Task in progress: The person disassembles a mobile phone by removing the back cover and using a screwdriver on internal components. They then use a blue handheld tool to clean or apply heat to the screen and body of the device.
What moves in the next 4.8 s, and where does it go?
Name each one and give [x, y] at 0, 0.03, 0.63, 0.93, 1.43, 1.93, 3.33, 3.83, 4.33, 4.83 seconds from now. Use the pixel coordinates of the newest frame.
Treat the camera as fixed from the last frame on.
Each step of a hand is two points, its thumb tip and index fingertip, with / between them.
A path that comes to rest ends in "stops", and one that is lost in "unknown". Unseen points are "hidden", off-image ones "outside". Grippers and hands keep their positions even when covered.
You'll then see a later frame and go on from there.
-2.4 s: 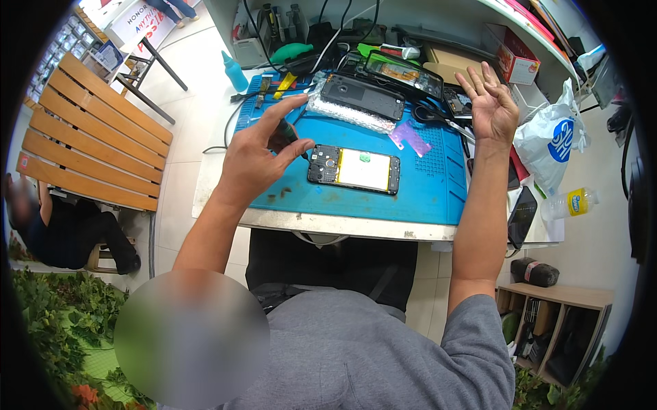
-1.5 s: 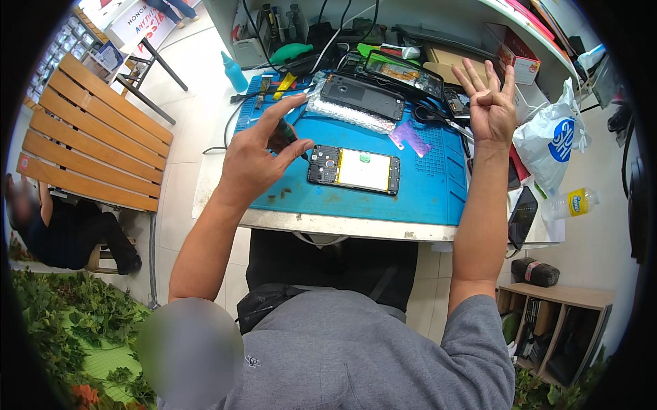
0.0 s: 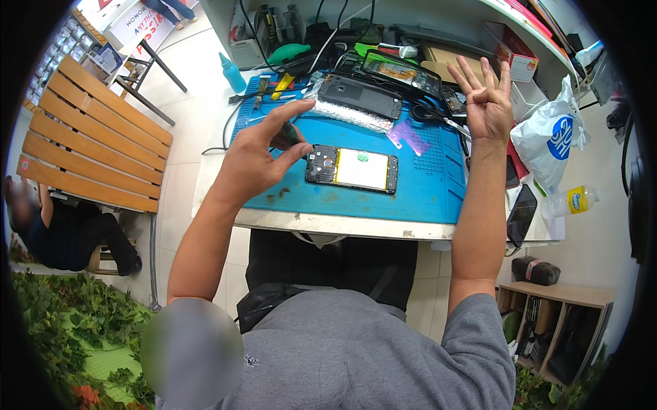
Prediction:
green and black screwdriver: [291, 136] [291, 136] [289, 135] [291, 135] [288, 135] [294, 138] [286, 132] [285, 120] [293, 121] [307, 115]
left hand: [309, 150]/[312, 103] [309, 151]/[311, 103] [308, 149]/[309, 102] [310, 151]/[308, 101] [309, 152]/[304, 100] [305, 154]/[317, 107] [313, 144]/[289, 90] [309, 127]/[288, 78] [313, 129]/[299, 80] [320, 129]/[331, 86]
right hand: [476, 94]/[506, 62] [476, 94]/[506, 61] [476, 93]/[505, 62] [480, 87]/[504, 63] [518, 75]/[497, 66] [410, 97]/[399, 78] [365, 100]/[369, 98] [371, 90]/[371, 85] [374, 97]/[375, 93] [365, 105]/[364, 99]

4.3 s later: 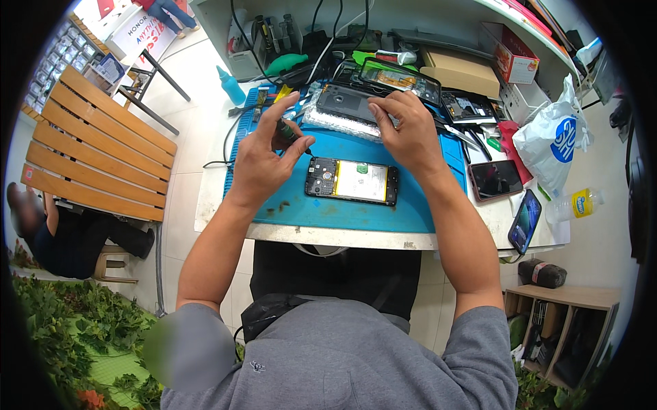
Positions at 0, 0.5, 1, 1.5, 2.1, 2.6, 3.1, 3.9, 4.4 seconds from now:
opened phone with exposed battery: [352, 180] [352, 180] [352, 180] [352, 180] [352, 180] [352, 180] [351, 186] [365, 185] [358, 185]
green and black screwdriver: [291, 135] [304, 129] [304, 127] [307, 129] [278, 112] [244, 128] [236, 135] [283, 166] [302, 171]
left hand: [311, 143]/[295, 94] [318, 142]/[328, 98] [313, 141]/[327, 93] [317, 146]/[328, 96] [304, 124]/[273, 73] [271, 132]/[233, 89] [263, 141]/[221, 97] [306, 178]/[277, 118] [323, 186]/[306, 126]
right hand: [372, 108]/[373, 103] [363, 117]/[362, 110] [349, 136]/[349, 130] [335, 160]/[327, 151] [345, 128]/[351, 124] [354, 158]/[353, 128] [341, 189]/[322, 150] [375, 212]/[401, 163] [357, 209]/[367, 157]

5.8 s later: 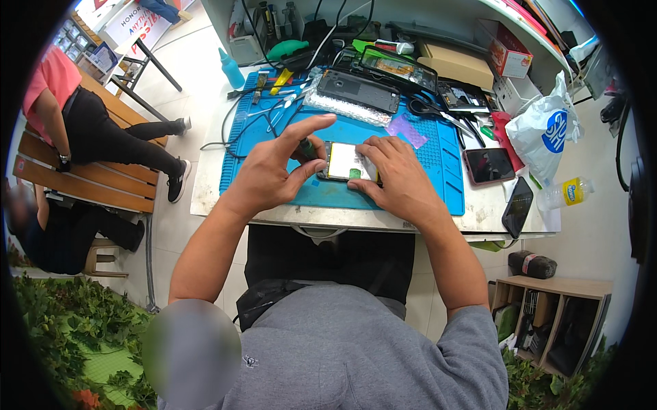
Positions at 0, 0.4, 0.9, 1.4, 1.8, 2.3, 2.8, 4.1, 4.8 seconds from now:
green and black screwdriver: [308, 151] [320, 151] [311, 149] [317, 145] [320, 148] [320, 153] [298, 136] [312, 145] [313, 144]
left hand: [323, 167]/[329, 114] [330, 169]/[349, 127] [327, 166]/[339, 128] [331, 163]/[345, 127] [328, 164]/[349, 125] [328, 173]/[348, 123] [316, 153]/[311, 97] [321, 162]/[338, 119] [323, 159]/[342, 120]
right hand: [353, 186]/[362, 151] [346, 188]/[351, 162] [332, 187]/[339, 173] [328, 181]/[339, 173] [330, 183]/[338, 174] [337, 189]/[343, 175] [337, 173]/[343, 167] [358, 149]/[351, 141] [346, 187]/[338, 178]

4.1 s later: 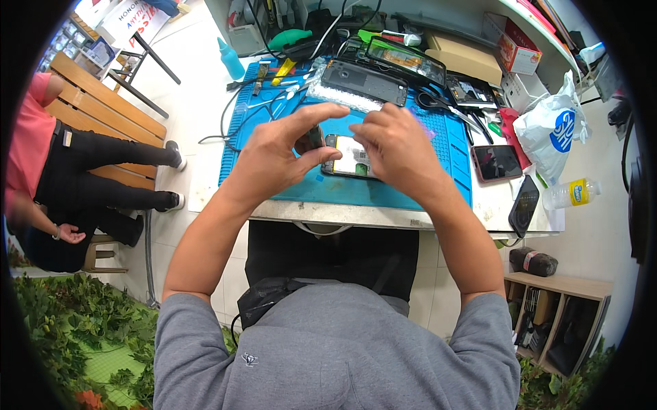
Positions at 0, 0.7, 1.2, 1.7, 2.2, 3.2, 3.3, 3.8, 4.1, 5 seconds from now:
green and black screwdriver: [316, 138] [318, 138] [315, 137] [311, 143] [313, 144] [320, 126] [307, 113] [347, 53] [346, 56] [335, 61]
left hand: [325, 157]/[345, 111] [328, 154]/[349, 113] [321, 152]/[341, 105] [324, 152]/[338, 125] [323, 144]/[338, 128] [328, 144]/[336, 114] [326, 126]/[323, 111] [358, 64]/[346, 21] [359, 66]/[346, 26] [351, 64]/[325, 29]
right hand: [364, 143]/[357, 134] [351, 183]/[343, 173] [336, 199]/[334, 173] [336, 206]/[332, 175] [339, 209]/[333, 175] [339, 214]/[335, 189] [335, 213]/[332, 196] [335, 216]/[335, 198] [334, 214]/[333, 199] [363, 177]/[367, 160]

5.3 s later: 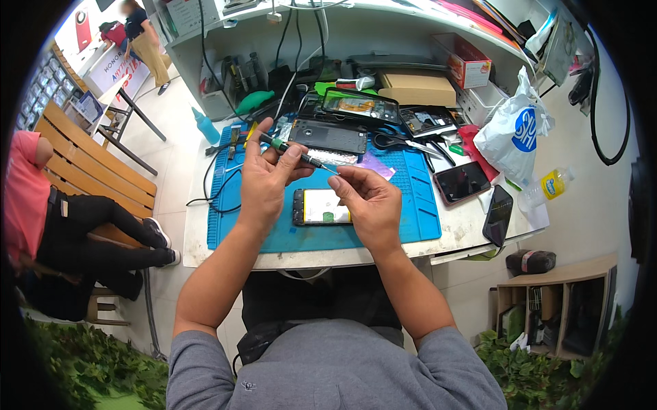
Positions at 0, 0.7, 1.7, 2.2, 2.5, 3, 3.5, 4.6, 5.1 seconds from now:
opened phone with exposed battery: [335, 207] [335, 207] [335, 207] [335, 207] [335, 207] [335, 207] [335, 207] [336, 205] [325, 166]
green and black screwdriver: [295, 153] [285, 160] [279, 193] [286, 200] [287, 200] [289, 206] [295, 210] [266, 192] hidden
left hand: [295, 147]/[272, 123] [300, 167]/[264, 119] [295, 208]/[282, 161] [302, 212]/[291, 169] [303, 213]/[293, 171] [296, 220]/[303, 199] [296, 213]/[315, 191] [275, 195]/[271, 184] [313, 173]/[311, 165]
right hand: [332, 180]/[336, 172] [331, 192]/[331, 187] [317, 246]/[320, 227] [318, 247]/[321, 226] [319, 246]/[320, 225] [318, 247]/[315, 226] [310, 251]/[308, 232] [370, 224]/[371, 184] [348, 182]/[358, 141]

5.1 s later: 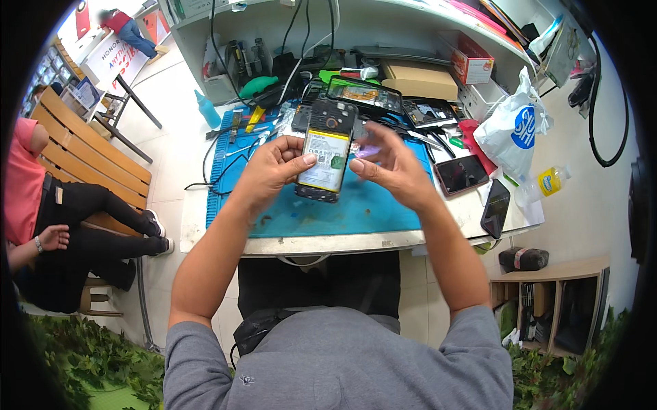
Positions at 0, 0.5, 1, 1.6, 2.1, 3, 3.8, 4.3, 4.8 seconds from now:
opened phone with exposed battery: [326, 151] [321, 190] [318, 199] [320, 201] [320, 201] [323, 200] [322, 202] [324, 202] [328, 203]
left hand: [316, 158]/[313, 150] [302, 166]/[297, 136] [306, 179]/[299, 118] [307, 182]/[304, 118] [306, 182]/[307, 129] [306, 181]/[308, 168] [312, 183]/[306, 148] [310, 181]/[309, 154] [309, 179]/[312, 166]
right hand: [351, 166]/[360, 127] [328, 190]/[324, 190] [324, 203]/[327, 200] [323, 205]/[330, 203] [324, 204]/[329, 201] [324, 202]/[331, 200] [330, 204]/[336, 202] stops

